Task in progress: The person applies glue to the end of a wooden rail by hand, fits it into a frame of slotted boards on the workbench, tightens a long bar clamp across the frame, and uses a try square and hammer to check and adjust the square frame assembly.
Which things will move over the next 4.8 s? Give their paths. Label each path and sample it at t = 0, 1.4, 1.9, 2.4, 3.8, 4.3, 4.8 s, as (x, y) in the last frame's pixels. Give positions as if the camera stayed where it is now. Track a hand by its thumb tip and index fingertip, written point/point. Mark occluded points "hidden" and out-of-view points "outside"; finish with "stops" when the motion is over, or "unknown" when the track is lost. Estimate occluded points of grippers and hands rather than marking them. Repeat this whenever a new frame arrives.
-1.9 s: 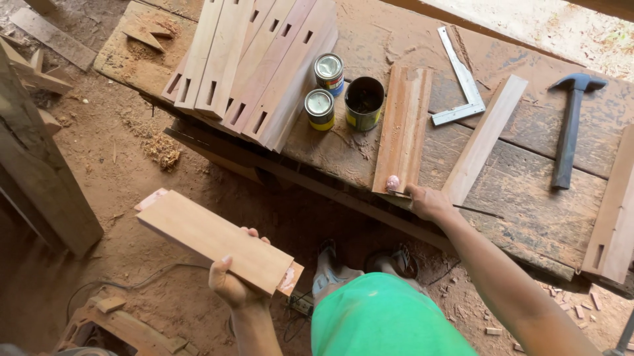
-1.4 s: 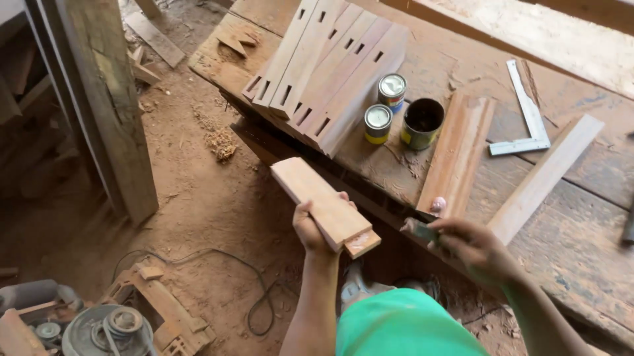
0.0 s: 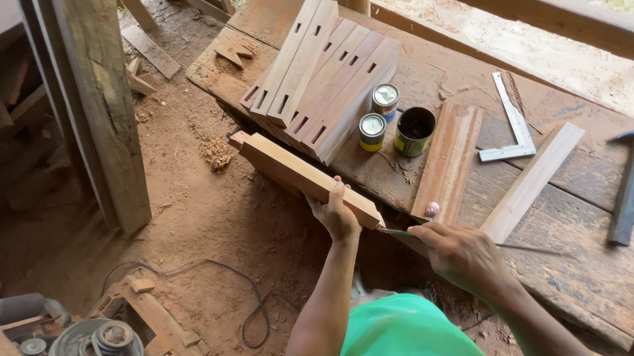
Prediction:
wide wooden rail with tenons: (308, 180) (358, 192) (357, 196) (359, 184) (353, 188) (359, 190) (360, 192)
thin steel glue-spreading blade: (475, 243) (468, 230) (478, 211) (461, 238) (505, 244) (488, 248) (494, 239)
left hand: (339, 189)/(309, 172) (357, 179)/(358, 168) (360, 179)/(346, 177) (345, 179)/(360, 174) (334, 181)/(349, 173) (337, 185)/(358, 171) (337, 187)/(360, 173)
right hand: (428, 236)/(416, 227) (434, 237)/(422, 225) (431, 218)/(417, 213) (436, 243)/(427, 229) (466, 236)/(462, 225) (462, 241)/(463, 231) (449, 239)/(440, 231)

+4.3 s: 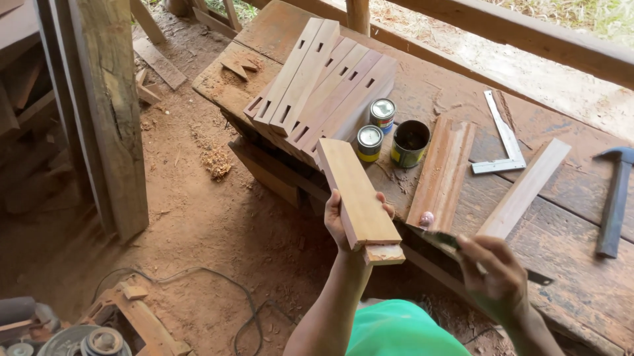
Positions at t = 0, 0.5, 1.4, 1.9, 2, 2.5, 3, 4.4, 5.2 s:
wide wooden rail with tenons: (359, 200) (360, 202) (322, 184) (310, 185) (306, 185) (322, 192) (306, 190) (326, 193) (378, 207)
thin steel glue-spreading blade: (483, 256) (491, 249) (480, 288) (426, 253) (426, 253) (444, 244) (497, 266) (479, 255) (508, 219)
left hand: (337, 195)/(357, 182) (338, 196)/(360, 184) (344, 204)/(324, 176) (330, 206)/(328, 182) (322, 205)/(327, 182) (317, 204)/(330, 177) (298, 204)/(306, 175) (349, 204)/(347, 184) (352, 188)/(389, 197)
right hand: (458, 250)/(459, 240) (445, 248)/(437, 240) (432, 279)/(423, 259) (402, 270)/(400, 242) (408, 268)/(402, 245) (425, 246)/(422, 224) (464, 273)/(457, 251) (451, 270)/(442, 252) (462, 253)/(450, 238)

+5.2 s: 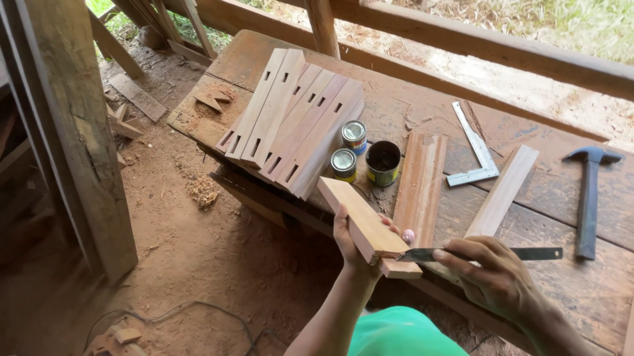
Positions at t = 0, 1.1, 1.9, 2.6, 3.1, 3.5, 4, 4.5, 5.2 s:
wide wooden rail with tenons: (366, 225) (278, 253) (221, 277) (227, 240) (230, 213) (331, 186) (496, 258) (548, 283) (524, 317)
thin steel glue-spreading blade: (479, 254) (479, 277) (425, 230) (405, 216) (393, 215) (412, 208) stops
reddish grooved glue board: (420, 190) (420, 190) (420, 190) (406, 192) (415, 193) stops
narrow slotted wooden stile: (500, 198) (500, 198) (500, 198) (500, 198) (500, 198) (500, 198) (500, 198) (500, 198) (504, 216)
left hand: (339, 208)/(376, 215) (251, 244)/(284, 237) (204, 280)/(240, 266) (212, 241)/(244, 234) (216, 220)/(231, 199) (335, 200)/(343, 181) (503, 280)/(501, 268) (583, 335)/(574, 320) (456, 275)/(460, 246)
right hand: (450, 269)/(436, 255) (455, 271)/(460, 254) (426, 248)/(423, 245) (407, 222)/(405, 214) (398, 223)/(396, 219) (442, 263)/(440, 261) (493, 349)/(485, 339) (567, 341)/(591, 290) (523, 345)/(532, 305)

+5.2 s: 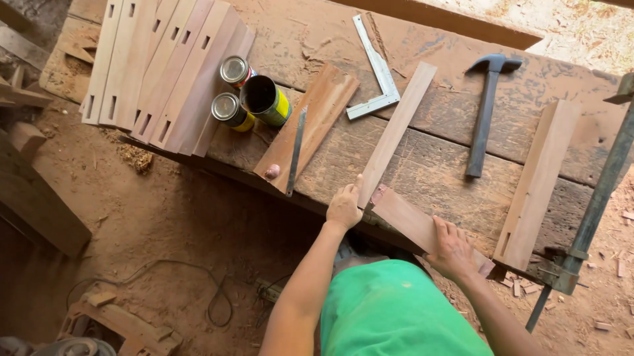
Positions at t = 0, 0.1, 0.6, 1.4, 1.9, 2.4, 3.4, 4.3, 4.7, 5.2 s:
wide wooden rail with tenons: (428, 230) (428, 229) (427, 225) (420, 223) (417, 225) (412, 220) (410, 221) (415, 228) (407, 230) (413, 235)
narrow slotted wooden stile: (395, 135) (396, 135) (394, 133) (396, 140) (384, 144) (362, 140) (362, 140) (362, 140) (365, 144) (377, 147)
narrow slotted wooden stile: (537, 184) (537, 184) (537, 184) (537, 184) (537, 184) (537, 184) (500, 182) (496, 190) (489, 191) (497, 199)
left hand: (360, 207)/(360, 176) (355, 206)/(361, 178) (353, 206)/(360, 178) (353, 210)/(361, 182) (364, 228)/(356, 179) (382, 233)/(404, 201) (385, 230)/(404, 203) (399, 224)/(399, 181) (353, 203)/(339, 194) (348, 204)/(343, 199)
right hand: (426, 257)/(435, 217) (426, 257)/(436, 218) (434, 251)/(434, 209) (425, 248)/(426, 206) (423, 248)/(422, 211) (405, 243)/(428, 209) (460, 260)/(489, 244) (493, 255)/(495, 240) (463, 254)/(473, 240) (460, 270)/(475, 253)

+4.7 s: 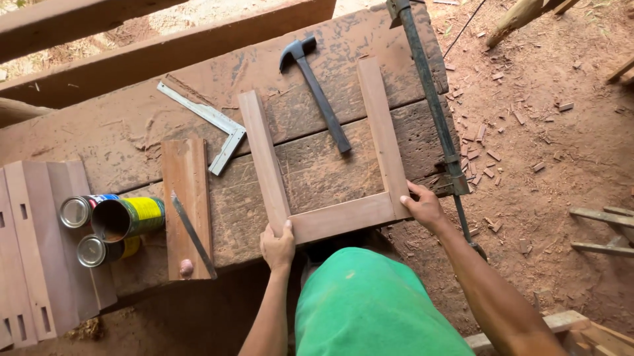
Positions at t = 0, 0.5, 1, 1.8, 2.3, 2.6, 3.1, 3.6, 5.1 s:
wide wooden rail with tenons: (342, 218) (345, 222) (350, 220) (321, 233) (321, 233) (321, 233) (321, 233) (347, 220) (340, 222)
narrow slotted wooden stile: (266, 165) (271, 166) (277, 163) (248, 177) (248, 177) (248, 177) (248, 177) (274, 161) (260, 166)
narrow slotted wooden stile: (383, 137) (389, 144) (397, 141) (369, 154) (369, 154) (369, 154) (369, 154) (402, 138) (383, 144)
left hand: (289, 223)/(275, 222) (285, 228)/(280, 225) (285, 227)/(279, 221) (250, 258)/(251, 259) (231, 247)/(244, 256) (277, 233)/(266, 226) (279, 229)/(264, 223) (280, 233)/(259, 235) (267, 212)/(264, 210)
right hand: (402, 202)/(403, 183) (411, 214)/(413, 191) (411, 214)/(418, 193) (431, 237)/(438, 219) (438, 220)/(438, 220) (459, 218)/(465, 225) (447, 183)/(466, 177) (416, 169)/(429, 164) (422, 183)/(423, 183)

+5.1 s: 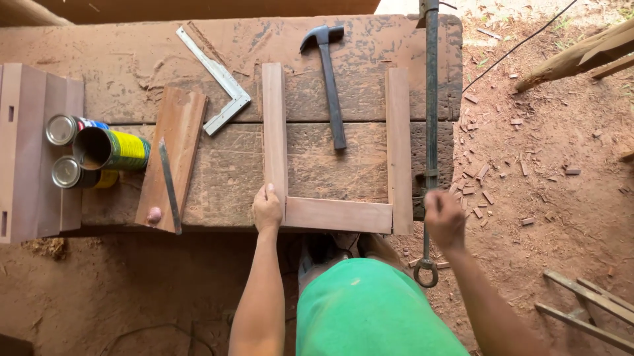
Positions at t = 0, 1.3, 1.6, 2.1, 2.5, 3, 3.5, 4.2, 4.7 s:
wide wooden rail with tenons: (339, 215) (356, 219) (356, 215) (347, 215) stops
narrow slotted wooden stile: (274, 143) (294, 148) (294, 143) (285, 144) stops
narrow slotted wooden stile: (399, 150) (419, 150) (421, 144) (409, 144) (408, 147) stops
long metal bar clamp: (432, 104) (432, 104) (432, 104) (432, 104) (432, 104) (440, 103) (453, 116) (280, 257) (326, 252)
left hand: (271, 187)/(268, 185) (313, 231)/(282, 207) (301, 229)/(280, 204) (306, 234)/(273, 206) (308, 236)/(272, 206) (251, 242)/(240, 239) (241, 286)/(241, 283) (333, 203)/(333, 200) (331, 204)/(337, 211)
right hand: (426, 196)/(428, 196) (406, 240)/(426, 218) (412, 237)/(427, 218) (400, 236)/(417, 214) (398, 239)/(417, 216) (429, 147)/(435, 144) (474, 162)/(472, 172) (419, 241)/(424, 237) (414, 229)/(420, 222)

